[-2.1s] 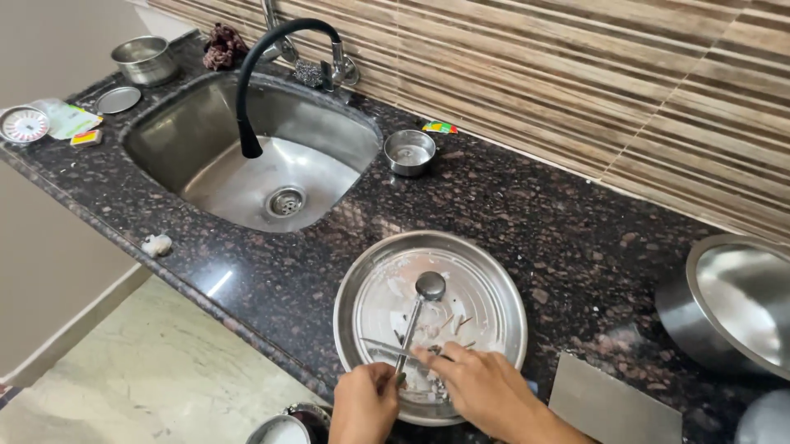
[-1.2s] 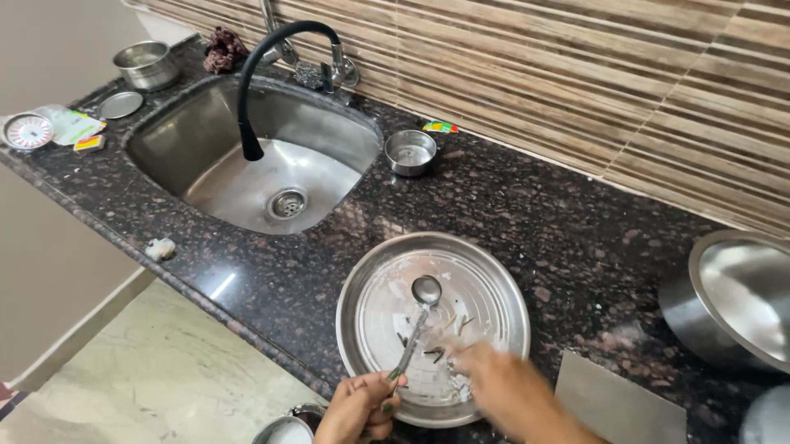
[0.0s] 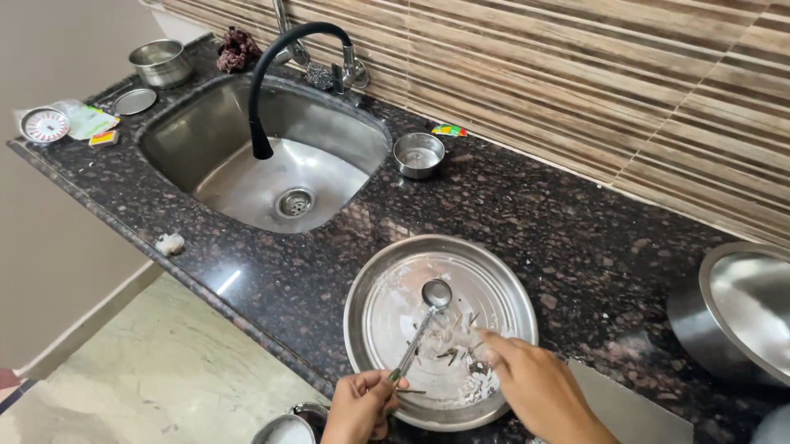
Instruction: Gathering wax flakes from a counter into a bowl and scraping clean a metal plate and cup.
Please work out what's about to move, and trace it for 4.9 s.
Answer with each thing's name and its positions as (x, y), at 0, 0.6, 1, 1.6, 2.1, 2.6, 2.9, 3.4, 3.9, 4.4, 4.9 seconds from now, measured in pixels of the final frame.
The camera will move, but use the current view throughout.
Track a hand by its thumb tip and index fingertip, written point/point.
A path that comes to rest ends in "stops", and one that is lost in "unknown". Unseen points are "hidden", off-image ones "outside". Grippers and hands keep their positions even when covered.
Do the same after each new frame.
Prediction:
small steel ladle spoon: (423, 324) (425, 323) (405, 312) (443, 361) (447, 364) (456, 368) (464, 353) (469, 360) (470, 356) (472, 351) (462, 323)
knife with blue handle: (481, 349) (478, 349) (534, 360) (503, 358) (501, 371) (491, 350) (476, 369) (482, 362) (488, 356) (463, 390) (531, 318)
left hand: (390, 376)/(404, 385) (401, 374)/(410, 383) (374, 380)/(379, 346) (391, 404)/(395, 378) (403, 400)/(409, 394) (425, 412)/(439, 412) (427, 411)/(438, 413) (432, 407)/(442, 406) (436, 406)/(446, 408) (432, 403)/(438, 394) (405, 380)/(409, 360)
right hand: (495, 356)/(479, 327) (490, 365)/(481, 346) (542, 375)/(530, 346) (515, 374)/(505, 341) (511, 381)/(505, 356) (453, 375)/(502, 351) (450, 386)/(485, 366) (451, 389)/(493, 359) (460, 374)/(498, 360) (444, 396)/(477, 371) (509, 335)/(520, 337)

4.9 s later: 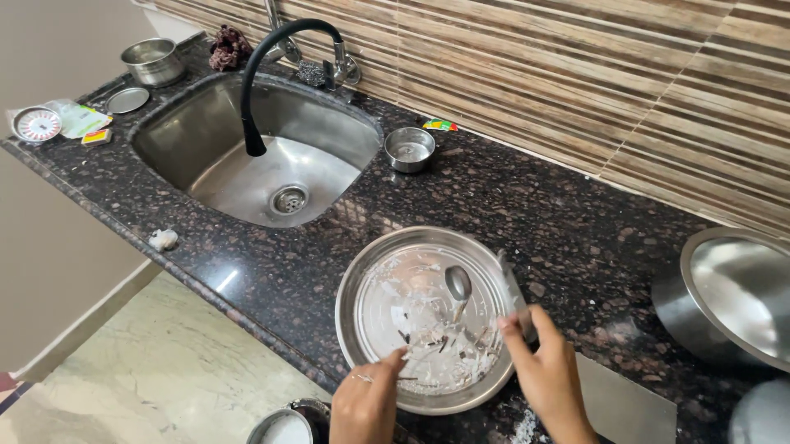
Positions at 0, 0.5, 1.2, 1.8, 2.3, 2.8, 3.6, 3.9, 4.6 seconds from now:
small steel ladle spoon: (452, 313) (446, 329) (458, 329) (456, 346) (461, 330) (462, 334) (458, 330) (462, 329) (467, 337)
knife with blue handle: (520, 307) (496, 335) (474, 313) (465, 323) (479, 315) (484, 319) (478, 324) (480, 320) (486, 323)
left hand: (396, 370)/(400, 350) (433, 371)/(439, 361) (455, 365)/(463, 383) (458, 363)/(464, 386) (457, 357)/(468, 378) (460, 359)/(467, 383) (455, 362)/(462, 379) (455, 367)/(463, 381) (463, 371)/(469, 392)
right hand: (499, 324)/(509, 327) (453, 327)/(464, 290) (449, 331)/(485, 326) (454, 331)/(485, 332) (458, 328)/(485, 318) (455, 338)/(493, 329) (451, 331)/(485, 324) (450, 328)/(485, 322) (462, 337)/(493, 330)

